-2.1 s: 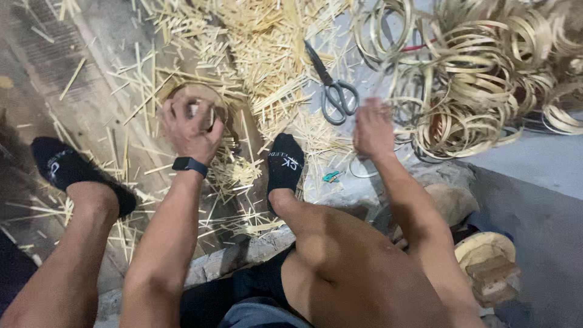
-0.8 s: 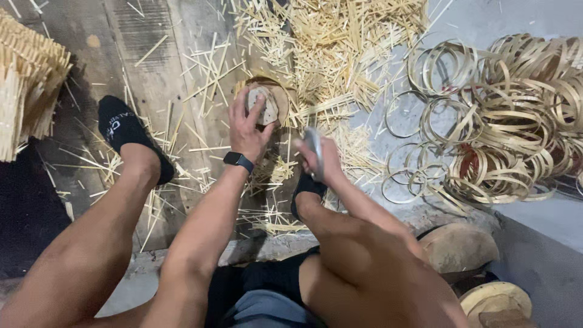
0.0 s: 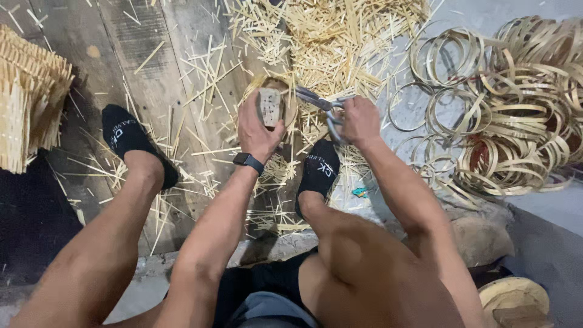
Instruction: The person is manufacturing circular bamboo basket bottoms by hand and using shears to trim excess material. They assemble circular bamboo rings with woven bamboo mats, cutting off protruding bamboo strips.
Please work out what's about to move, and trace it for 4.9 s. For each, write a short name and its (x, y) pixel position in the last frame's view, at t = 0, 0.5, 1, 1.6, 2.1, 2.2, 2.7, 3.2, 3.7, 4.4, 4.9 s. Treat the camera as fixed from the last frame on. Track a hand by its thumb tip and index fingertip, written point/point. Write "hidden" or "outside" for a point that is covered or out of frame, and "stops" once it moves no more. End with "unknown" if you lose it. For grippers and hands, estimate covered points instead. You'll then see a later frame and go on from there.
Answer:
metal shears with grey handles: (323, 106) (315, 104) (316, 103) (314, 102) (315, 99) (321, 100) (324, 102) (361, 86) (363, 81) stops
small round wooden mold with block handle: (270, 105) (273, 112) (270, 108) (274, 111) (278, 109) (276, 110) (272, 111) (273, 112) (280, 133) (277, 120) (289, 119)
round woven bamboo basket bottom: (270, 98) (271, 106) (270, 104) (273, 107) (275, 106) (274, 107) (272, 108) (274, 110) (280, 126) (276, 120) (281, 108)
left hand: (278, 120)/(255, 90) (272, 128)/(275, 97) (286, 121)/(279, 102) (285, 126)/(276, 109) (282, 126)/(273, 96) (277, 127)/(275, 96) (286, 128)/(280, 104) (254, 85)/(254, 85) (270, 105)/(271, 100) (264, 135)/(266, 131) (276, 104)/(275, 97)
right hand: (334, 115)/(347, 109) (327, 119)/(344, 110) (334, 113)/(346, 107) (322, 115)/(346, 107) (329, 113)/(344, 98) (339, 112)/(349, 102) (336, 110)/(349, 101) (346, 107)/(376, 101) (294, 120)/(297, 118) (298, 120)/(297, 125) (286, 130)/(297, 117)

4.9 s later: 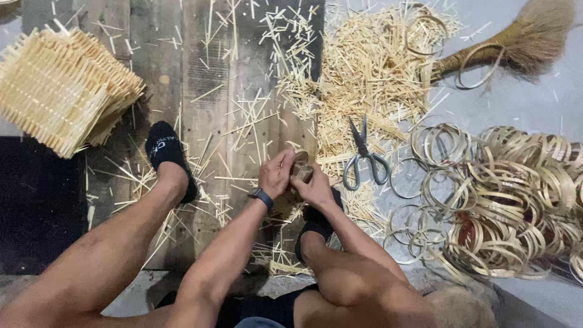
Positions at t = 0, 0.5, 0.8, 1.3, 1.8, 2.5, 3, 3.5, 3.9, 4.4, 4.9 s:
small round wooden mold with block handle: (299, 170) (315, 180) (294, 159) (305, 164) (285, 158) hidden hidden hidden hidden hidden hidden
round woven bamboo basket bottom: (293, 160) (257, 108) hidden hidden hidden hidden hidden hidden hidden hidden hidden
woven bamboo mat: hidden hidden hidden (64, 87) (128, 79) (283, 158) stops
thin bamboo ring: hidden hidden hidden hidden hidden hidden hidden (356, 153) (323, 159) (313, 205) (302, 159)
left hand: (292, 155)/(290, 150) (234, 120)/(238, 127) (153, 76)/(148, 68) (52, 127)/(47, 133) (85, 85)/(78, 90) (261, 160)/(239, 147) (253, 152)/(224, 136) (320, 165)/(324, 155) (308, 157)/(318, 159) (311, 133)/(308, 179) (263, 131)/(274, 144)
right hand: (294, 179)/(305, 171) (318, 181)/(321, 176) (305, 161)/(302, 149) (320, 173)/(320, 172) (311, 157)/(309, 158) (304, 166)/(313, 158) (398, 181)/(407, 175) (380, 189)/(374, 184) (318, 185)/(336, 163) (311, 174)/(311, 166) (346, 157)/(326, 162)

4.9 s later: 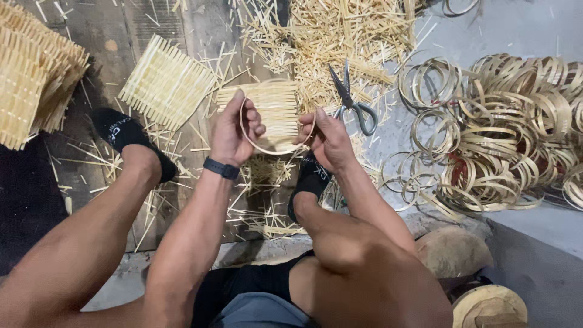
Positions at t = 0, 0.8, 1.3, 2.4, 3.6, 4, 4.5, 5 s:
thin bamboo ring: (278, 117) (271, 119) (260, 118) (259, 128) (264, 121) (265, 125) (261, 118) (257, 115)
left hand: (230, 89)/(244, 103) (239, 112)/(237, 108) (234, 116)/(230, 114) (233, 123)/(228, 118) (264, 94)/(260, 95) (262, 91)/(256, 96) (263, 100)/(258, 89) (259, 137)/(252, 123)
right hand: (323, 109)/(304, 117) (303, 117)/(309, 110) (286, 113)/(290, 110) (284, 121)/(288, 115) (259, 144)/(260, 156) (281, 107)/(289, 122) (341, 76)/(347, 75) (338, 136)/(356, 118)

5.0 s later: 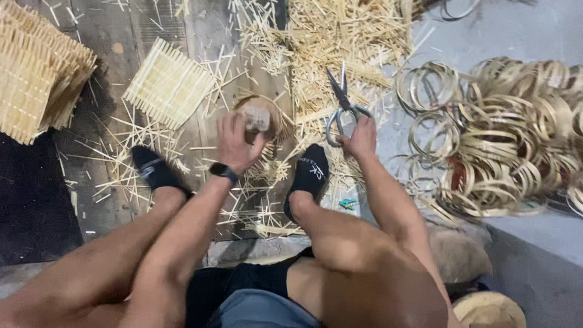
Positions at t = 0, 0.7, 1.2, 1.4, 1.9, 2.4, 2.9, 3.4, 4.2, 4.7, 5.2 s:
metal shears with grey handles: (344, 105) (306, 151) (310, 120) (316, 120) (314, 117) (316, 114) (309, 115) (315, 116) (314, 114) (315, 117) (341, 107)
small round wooden mold with block handle: (256, 118) (261, 113) (271, 116) (271, 117) (272, 119) (273, 119) (273, 120) (269, 119) (268, 119) (273, 122) (277, 123)
woven bamboo mat: (258, 118) (262, 110) (269, 109) (269, 110) (269, 112) (270, 112) (271, 116) (269, 116) (268, 117) (272, 120) (276, 121)
thin bamboo ring: (258, 118) (262, 111) (269, 112) (269, 113) (269, 114) (270, 115) (271, 118) (269, 118) (268, 118) (272, 121) (276, 121)
left hand: (260, 140)/(252, 126) (274, 126)/(247, 99) (284, 129)/(268, 103) (282, 129)/(270, 103) (287, 133)/(276, 106) (284, 129)/(263, 102) (274, 137)/(276, 108) (268, 139)/(281, 118) (271, 148)/(282, 127) (269, 135)/(270, 107) (280, 138)/(272, 107)
right hand: (341, 137)/(360, 119) (290, 148)/(300, 151) (315, 136)/(328, 124) (331, 129)/(335, 121) (323, 124)/(335, 116) (324, 128)/(340, 116) (319, 128)/(333, 118) (330, 126)/(338, 120) (326, 126)/(340, 119) (330, 126)/(339, 117) (341, 119)/(353, 113)

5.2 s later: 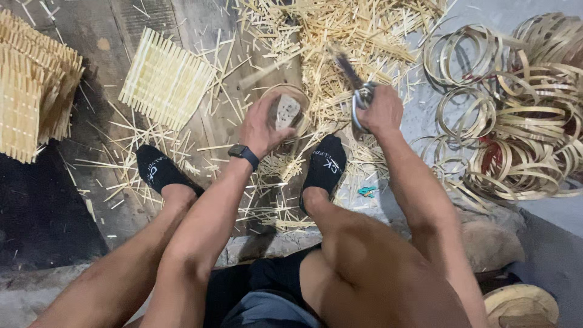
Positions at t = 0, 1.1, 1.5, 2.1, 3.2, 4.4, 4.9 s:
metal shears with grey handles: (357, 87) (372, 82) stops
small round wooden mold with block handle: (285, 111) (285, 121) (286, 120) (289, 111) (325, 127) (263, 82) hidden
woven bamboo mat: (284, 109) (285, 120) (286, 120) (284, 108) (232, 31) hidden hidden
woven bamboo mat: (168, 78) (168, 78) (168, 78) (168, 78) (168, 78) (139, 57) (258, 99)
thin bamboo ring: (284, 109) (285, 120) (286, 120) (284, 108) (232, 31) hidden hidden
left hand: (289, 130)/(279, 95) (261, 115)/(253, 112) (266, 123)/(263, 120) (272, 125)/(272, 116) (214, 58)/(223, 56) (168, 85)/(161, 76) (261, 142)/(264, 127)
right hand: (357, 101)/(371, 93) (356, 86)/(357, 79) (311, 121)/(314, 123) (309, 115)/(307, 117) (329, 133)/(334, 123) (277, 84)/(284, 81) (291, 106)/(291, 100)

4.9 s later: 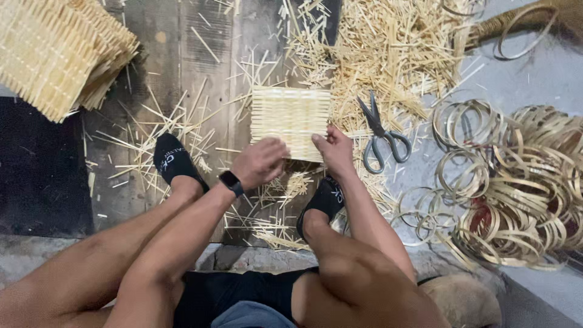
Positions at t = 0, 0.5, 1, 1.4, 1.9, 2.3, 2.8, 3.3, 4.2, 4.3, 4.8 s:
thin bamboo ring: hidden hidden (488, 116) (428, 155) (361, 201) (331, 209) (349, 150) (318, 130) (295, 127) (296, 128) (300, 129)
left hand: (282, 161)/(288, 149) (266, 128)/(258, 116) (239, 110)/(219, 94) (317, 135)/(318, 113) (344, 162)/(344, 165) (320, 131)/(317, 169) (314, 109)/(315, 125) (275, 90)/(276, 113) (269, 122)/(265, 120) (270, 121)/(266, 120) (274, 125)/(268, 121)
right hand: (314, 136)/(315, 131) (330, 136)/(336, 129) (456, 137)/(464, 123) (438, 172)/(440, 164) (368, 175)/(371, 167) (328, 177)/(326, 170) (407, 127)/(381, 140) (370, 120)/(351, 120) (321, 127)/(325, 124) stops

